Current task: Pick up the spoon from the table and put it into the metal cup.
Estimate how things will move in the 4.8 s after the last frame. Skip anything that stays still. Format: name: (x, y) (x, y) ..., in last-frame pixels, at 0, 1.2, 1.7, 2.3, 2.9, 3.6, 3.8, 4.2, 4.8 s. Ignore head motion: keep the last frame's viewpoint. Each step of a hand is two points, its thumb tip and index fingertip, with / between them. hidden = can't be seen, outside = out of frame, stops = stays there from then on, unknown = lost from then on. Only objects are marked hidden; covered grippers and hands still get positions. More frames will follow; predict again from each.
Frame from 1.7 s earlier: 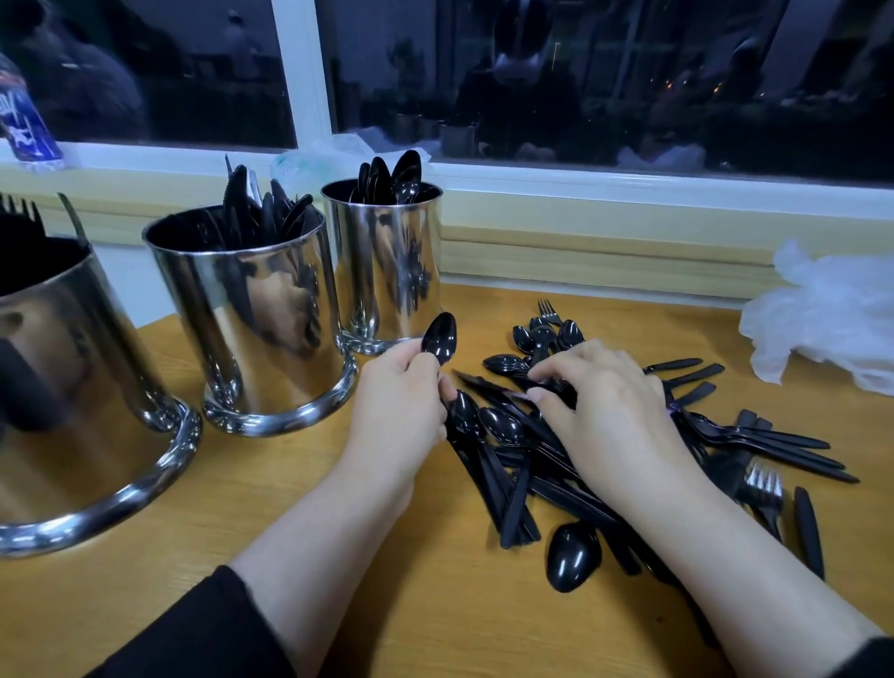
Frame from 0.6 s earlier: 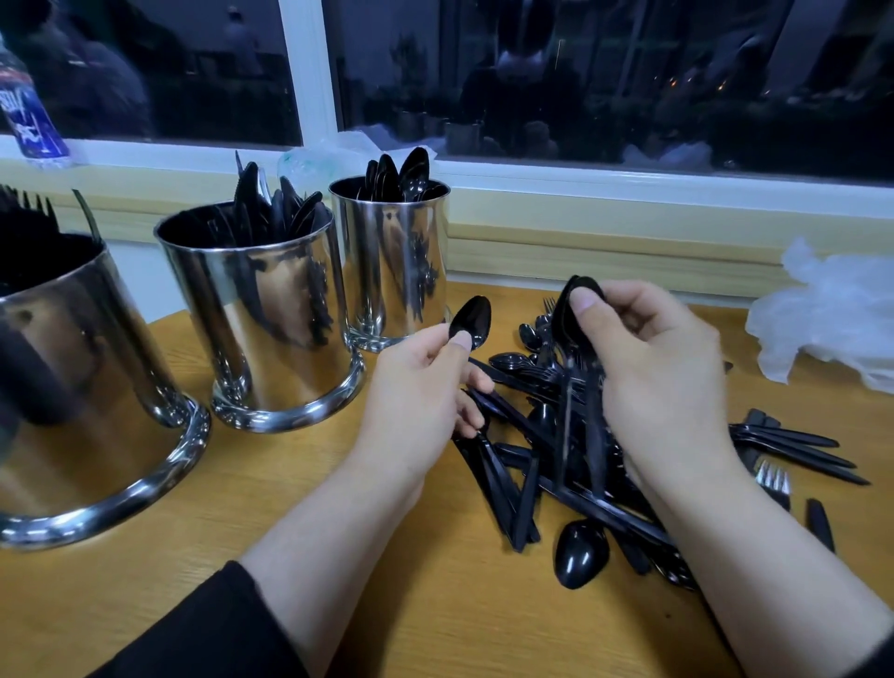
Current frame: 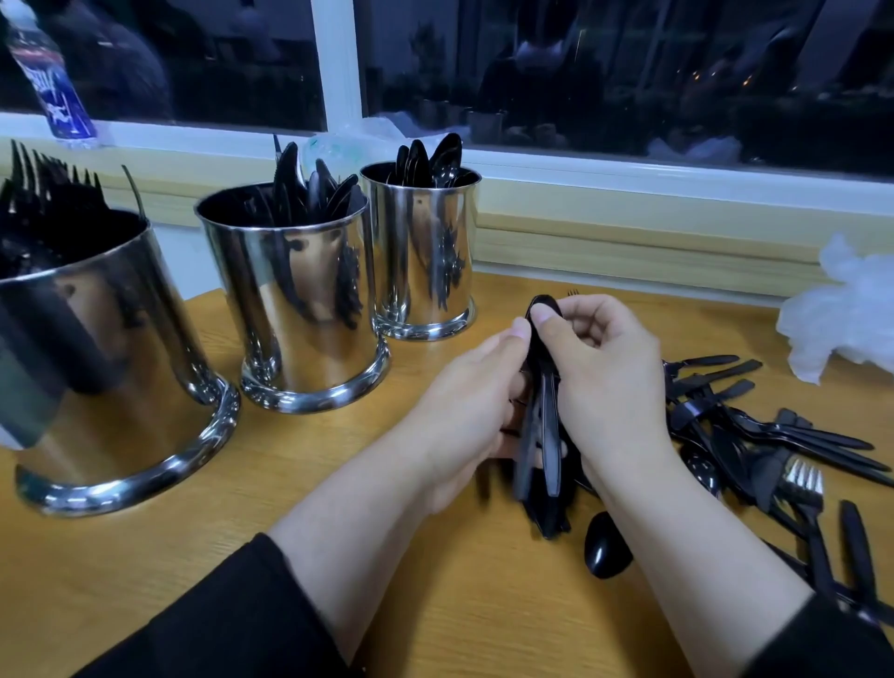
bunch of black plastic spoons: (538, 377) (445, 313) (483, 330) (524, 353) (569, 368) (527, 423) (510, 400) (566, 413) (646, 456)
black plastic spoon: (609, 541) (609, 541) (609, 541) (609, 541) (609, 541) (588, 568) (602, 555) (741, 465) hidden
left hand: (534, 322)/(571, 328) (454, 316)/(459, 345) (494, 334)/(493, 374) (518, 334)/(546, 379) (579, 380)/(568, 405) (538, 423)/(555, 444) (522, 407)/(538, 443) (588, 428)/(586, 482) (693, 469)/(680, 500)
right hand: (540, 302)/(546, 310) (489, 396)/(481, 356) (559, 315)/(560, 303) (549, 317)/(551, 294) (660, 485)/(624, 444) (602, 585)/(564, 520) (603, 578)/(594, 566) (770, 433)/(780, 459) (887, 440)/(861, 475)

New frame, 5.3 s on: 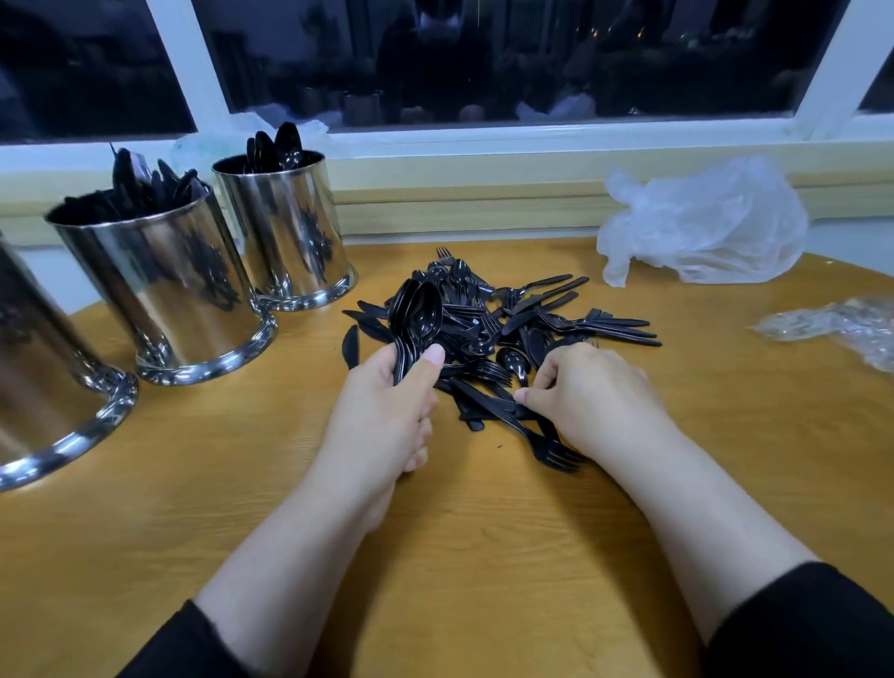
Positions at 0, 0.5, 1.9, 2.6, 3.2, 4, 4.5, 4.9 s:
bunch of black plastic spoons: (413, 340) (413, 341) (401, 352) (362, 338) (337, 331) (311, 358) (289, 350) (284, 338)
left hand: (438, 344)/(424, 379) (438, 349)/(424, 384) (429, 346)/(449, 382) (392, 330)/(387, 374) (365, 325)/(374, 359) (356, 357)/(339, 381) (321, 348)/(311, 380) (310, 338)/(327, 364)
right hand: (516, 384)/(540, 406) (536, 381)/(547, 398) (442, 380)/(438, 404) (474, 341)/(443, 328) (467, 264)/(453, 262) (418, 293)/(421, 310) (418, 333)/(421, 343) (465, 265)/(464, 275)

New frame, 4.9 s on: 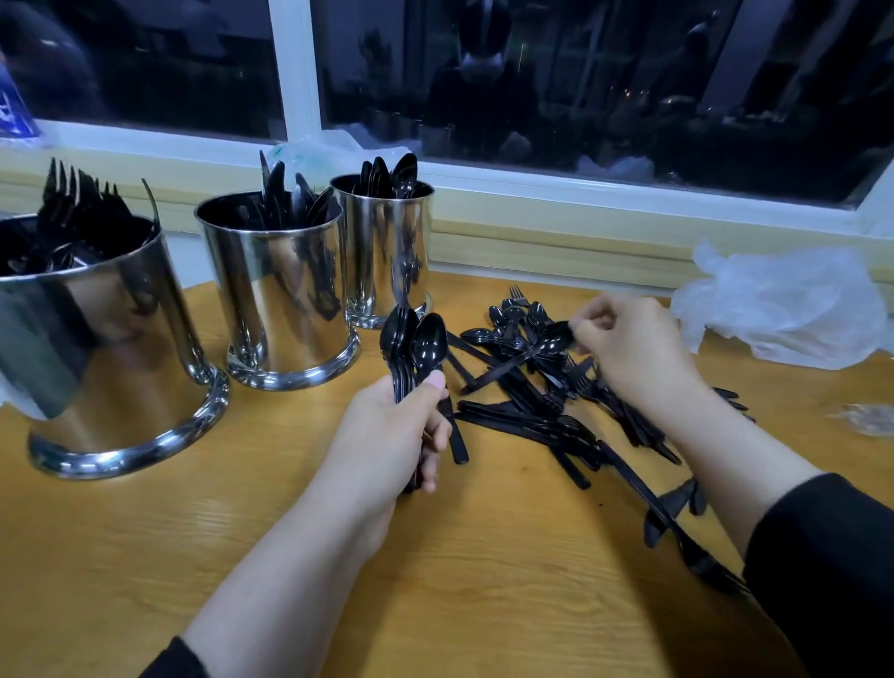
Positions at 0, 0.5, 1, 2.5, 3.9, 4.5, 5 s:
bunch of black plastic spoons: (412, 366) (459, 377) (417, 364) (418, 357) (415, 354) (389, 356) (356, 369)
left hand: (439, 371)/(449, 398) (487, 377)/(501, 397) (447, 367)/(452, 386) (449, 360)/(454, 375) (462, 341)/(466, 385) (433, 343)/(447, 359) (440, 398)/(422, 409)
right hand: (577, 317)/(573, 326) (533, 349)/(532, 353) (554, 331)/(548, 334) (474, 336)/(515, 357) (455, 368)/(462, 409) (433, 303)/(455, 331) (343, 318)/(363, 331)

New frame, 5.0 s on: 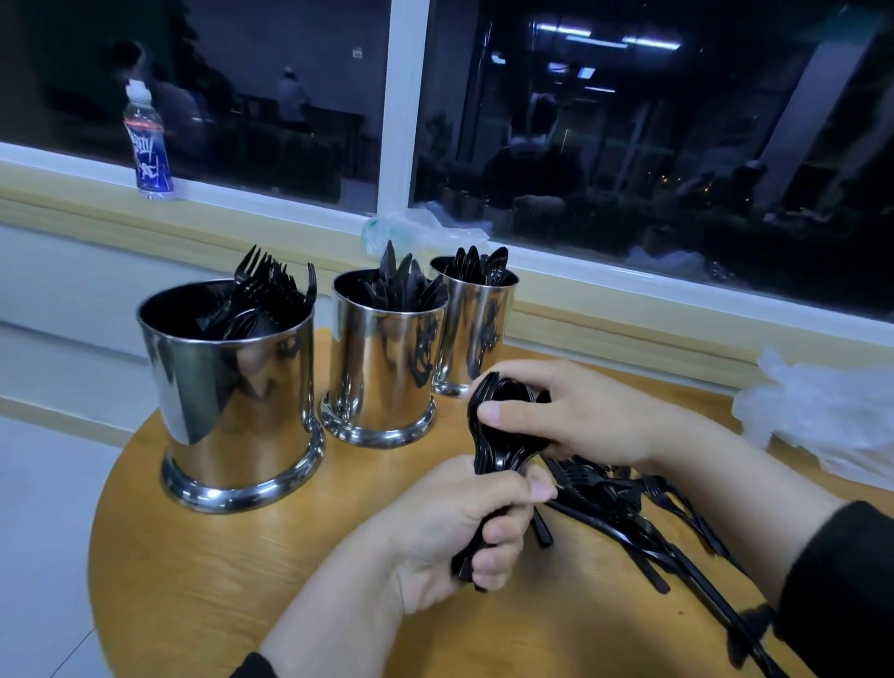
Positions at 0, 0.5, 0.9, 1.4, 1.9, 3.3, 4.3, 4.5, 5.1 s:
bunch of black plastic spoons: (499, 459) (495, 396) (503, 390) (532, 233) (486, 233) (475, 270) stops
bunch of black plastic spoons: hidden hidden hidden hidden hidden (563, 434) (590, 442) (578, 456) (537, 399)
left hand: (556, 490)/(543, 499) (512, 447)/(495, 451) (522, 440)/(510, 434) (448, 370)/(462, 371) (445, 372)/(461, 383) (522, 430)/(533, 451) (573, 438)/(595, 469) (595, 466)/(621, 485) (535, 408)/(543, 426)
right hand: (475, 405)/(480, 415) (477, 344)/(497, 369) (487, 338)/(505, 361) (538, 176)/(553, 194) (472, 199)/(495, 208) (573, 441)/(581, 435) (606, 461)/(595, 498) (600, 488)/(607, 547) (595, 459)/(616, 481)

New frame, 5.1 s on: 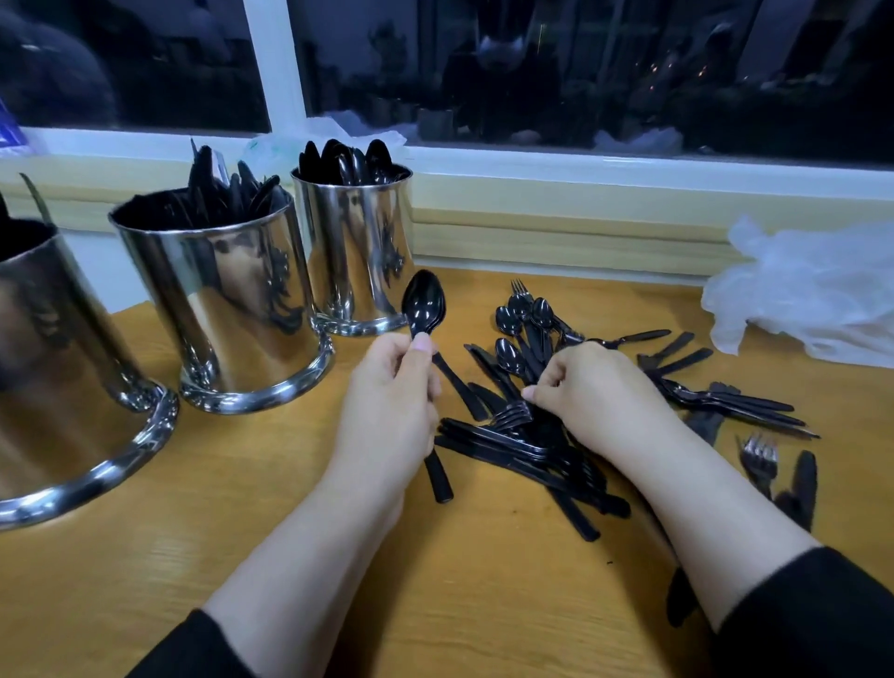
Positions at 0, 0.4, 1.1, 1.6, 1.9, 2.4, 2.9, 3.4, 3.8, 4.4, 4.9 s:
bunch of black plastic spoons: (422, 322) (431, 299) (445, 305) (453, 307) (474, 313) (440, 312) (455, 309) (454, 312) (462, 315) (445, 315) (439, 319)
left hand: (417, 334)/(436, 356) (428, 314)/(448, 328) (438, 317)/(462, 325) (451, 322)/(475, 330) (480, 321)/(488, 363) (448, 307)/(476, 340) (453, 313)/(482, 335) (452, 314)/(480, 339) (458, 320)/(483, 342) (456, 319)/(476, 342) (477, 314)/(474, 359)
right hand: (520, 385)/(545, 407) (528, 383)/(540, 404) (517, 387)/(528, 407) (524, 328)/(530, 350) (487, 347)/(494, 360) (579, 304)/(586, 340) (504, 344)/(551, 365) (536, 330)/(553, 356) (544, 309)/(564, 341) (531, 337)/(531, 370) (498, 347)/(509, 391)

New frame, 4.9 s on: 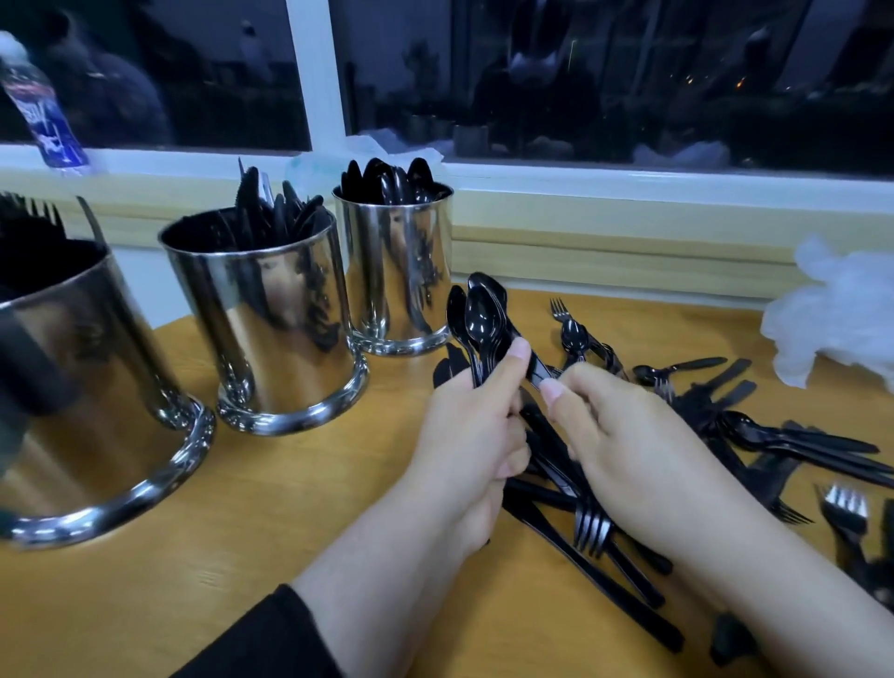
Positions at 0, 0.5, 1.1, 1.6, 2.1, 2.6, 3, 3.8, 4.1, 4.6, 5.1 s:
bunch of black plastic spoons: (483, 347) (533, 353) (511, 352) (481, 344) (438, 347) (451, 338) (450, 335) (453, 336) (471, 336) (457, 362) (332, 452)
left hand: (524, 343)/(518, 389) (564, 357)/(563, 410) (546, 360)/(556, 386) (511, 344)/(521, 382) (482, 327)/(498, 360) (474, 318)/(496, 374) (478, 317)/(499, 371) (481, 318)/(510, 347) (507, 321)/(525, 345) (508, 354)/(481, 407) (371, 436)/(405, 500)
right hand: (548, 380)/(559, 427) (658, 457)/(685, 493) (636, 395)/(641, 410) (580, 382)/(592, 384) (515, 363)/(530, 378) (583, 343)/(599, 356) (540, 356)/(584, 362) (537, 309)/(531, 324) unknown

